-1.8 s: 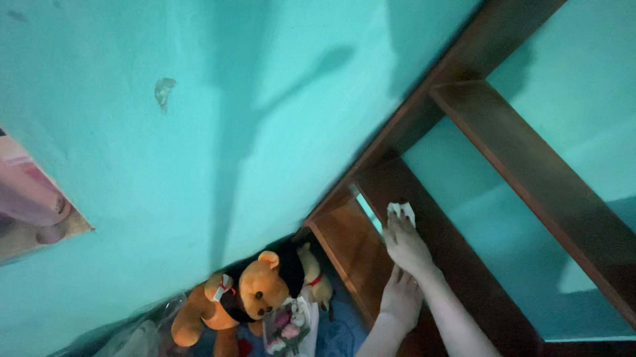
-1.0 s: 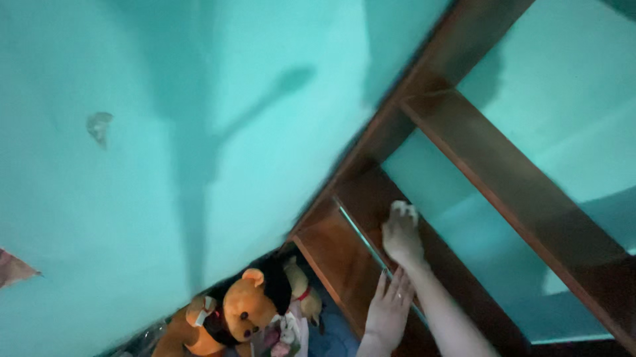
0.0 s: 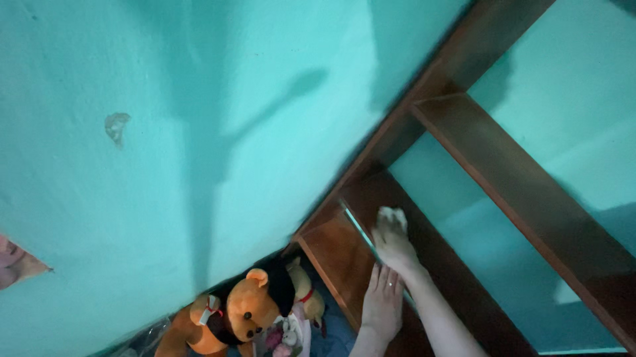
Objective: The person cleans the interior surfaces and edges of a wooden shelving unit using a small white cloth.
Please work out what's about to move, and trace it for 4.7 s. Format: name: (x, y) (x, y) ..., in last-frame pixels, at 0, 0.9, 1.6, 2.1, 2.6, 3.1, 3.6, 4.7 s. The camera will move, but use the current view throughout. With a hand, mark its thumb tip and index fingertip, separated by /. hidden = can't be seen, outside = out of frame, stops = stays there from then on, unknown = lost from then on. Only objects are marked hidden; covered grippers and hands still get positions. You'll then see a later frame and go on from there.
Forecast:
small white cloth: (393, 215) (361, 198) (404, 142) (353, 192) (381, 201) (354, 194) (392, 176) (356, 201)
right hand: (379, 231)/(382, 221) (350, 218)/(353, 202) (403, 146)/(408, 136) (360, 189)/(353, 182) (386, 207)/(390, 193) (345, 209)/(350, 197) (386, 186)/(386, 183) (354, 208)/(358, 194)

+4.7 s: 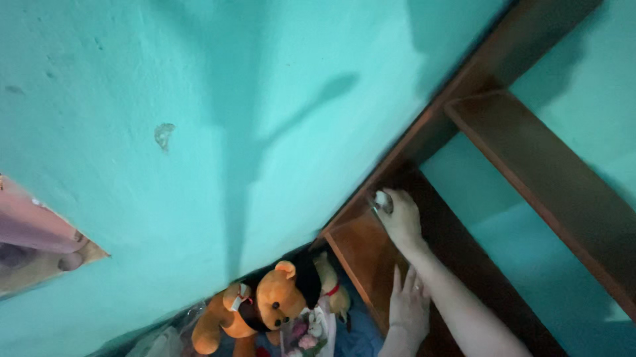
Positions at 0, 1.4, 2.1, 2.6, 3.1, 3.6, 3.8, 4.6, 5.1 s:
small white cloth: (383, 200) (423, 148) (417, 152) (423, 157) (415, 163) (423, 156) (415, 173) (413, 181) (453, 128)
left hand: (425, 313)/(428, 280) (423, 310)/(426, 273) (332, 277)/(328, 251) (293, 273)/(289, 251) (367, 274)/(365, 246) (437, 271)/(437, 244) (438, 272)/(438, 245) (427, 261)/(416, 227) (428, 259)/(420, 226)
right hand: (381, 207)/(385, 193) (415, 154)/(429, 146) (403, 158)/(426, 141) (396, 179)/(422, 157) (400, 184)/(417, 160) (408, 167)/(425, 144) (412, 188)/(419, 172) (422, 197)/(420, 182) (436, 147)/(459, 116)

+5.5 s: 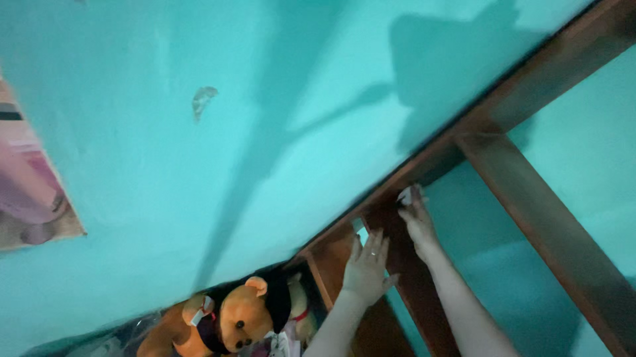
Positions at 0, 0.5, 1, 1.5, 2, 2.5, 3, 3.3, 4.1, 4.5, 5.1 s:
small white cloth: (406, 196) (453, 160) (424, 179) (447, 164) (394, 196) (431, 177) (386, 208) (412, 271) outside outside outside
left hand: (399, 276)/(385, 237) (384, 207)/(382, 183) (390, 189)/(387, 182) (387, 187)/(387, 181) (386, 195)/(384, 182) (388, 190)/(384, 181) (386, 190)/(384, 185) (389, 187)/(383, 182) outside outside outside
right hand: (402, 212)/(416, 186) (447, 161)/(463, 150) (416, 182)/(424, 175) (445, 165)/(456, 157) (384, 198)/(392, 193) (423, 179)/(437, 168) (371, 215)/(372, 214) (407, 270)/(406, 266) outside outside outside

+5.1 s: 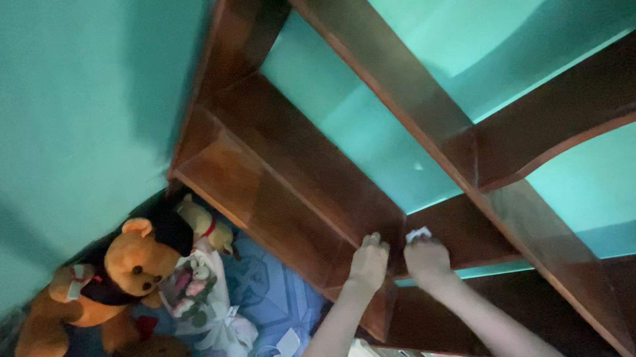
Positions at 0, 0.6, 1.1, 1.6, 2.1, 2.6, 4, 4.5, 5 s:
small white cloth: (418, 235) (408, 227) (453, 211) (409, 259) (464, 197) (416, 246) (345, 206) (332, 223) (361, 232)
left hand: (377, 258)/(381, 253) (381, 257)/(384, 246) (384, 270)/(383, 241) (387, 267)/(383, 239) (383, 278)/(379, 242) (385, 278)/(381, 242) (358, 282)/(366, 261) (353, 289)/(358, 274) (350, 290)/(359, 267)
right hand: (417, 254)/(418, 253) (407, 249)/(407, 241) (441, 237)/(446, 223) (415, 290)/(411, 279) (441, 214)/(444, 208) (421, 273)/(424, 269) (354, 224)/(349, 207) (344, 239)/(335, 215) (376, 243)/(365, 223)

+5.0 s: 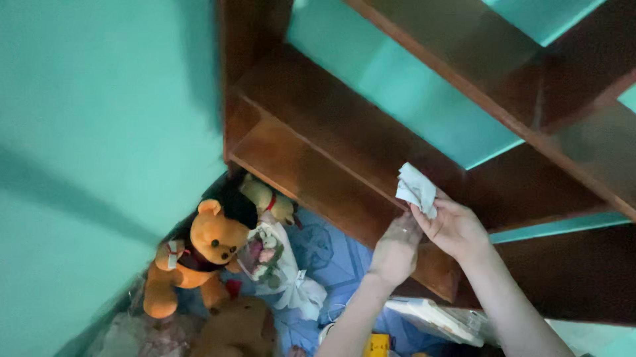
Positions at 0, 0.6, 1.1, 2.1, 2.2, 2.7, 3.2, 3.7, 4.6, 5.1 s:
small white cloth: (416, 189) (436, 241) (452, 230) (491, 203) (488, 207) (493, 223) (525, 223) (505, 208) (443, 217) (445, 207)
left hand: (411, 249)/(419, 226) (416, 241)/(415, 215) (499, 226)/(495, 211) (460, 197)/(457, 199) (468, 200)/(465, 195) (489, 210)/(491, 199) (493, 212)/(487, 207) (470, 189)/(469, 191) (499, 221)/(489, 190) (505, 207)/(491, 186)
right hand: (435, 199)/(421, 180) (458, 265)/(448, 248) (489, 221)/(485, 218) (495, 211)/(517, 213) (481, 214)/(502, 214) (468, 226)/(488, 225) (514, 241)/(545, 222) (516, 219)/(531, 212) (435, 234)/(438, 222) (441, 222)/(442, 211)

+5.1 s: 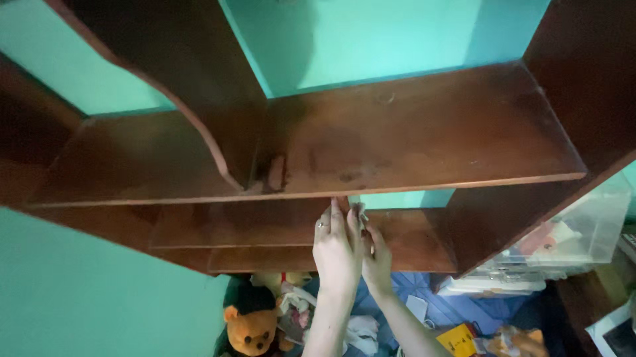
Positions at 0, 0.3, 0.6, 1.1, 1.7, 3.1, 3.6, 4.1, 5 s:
small white cloth: (362, 216) (360, 215) (360, 203) hidden hidden (367, 204) (367, 195) (362, 205) (360, 198)
left hand: (350, 216)/(334, 202) (352, 220)/(336, 206) (353, 221)/(340, 212) (348, 221)/(343, 225) (356, 232)/(349, 238) (369, 223)/(357, 223) (365, 215)/(355, 215) (359, 215)/(348, 215) (363, 218)/(350, 218)
right hand: (362, 234)/(364, 220) (352, 241)/(360, 218) (353, 243)/(364, 215) (349, 231)/(351, 218) (360, 231)/(359, 210) (365, 214)/(366, 190) (373, 212)/(366, 190) (370, 216)/(359, 194) (362, 207)/(355, 193)

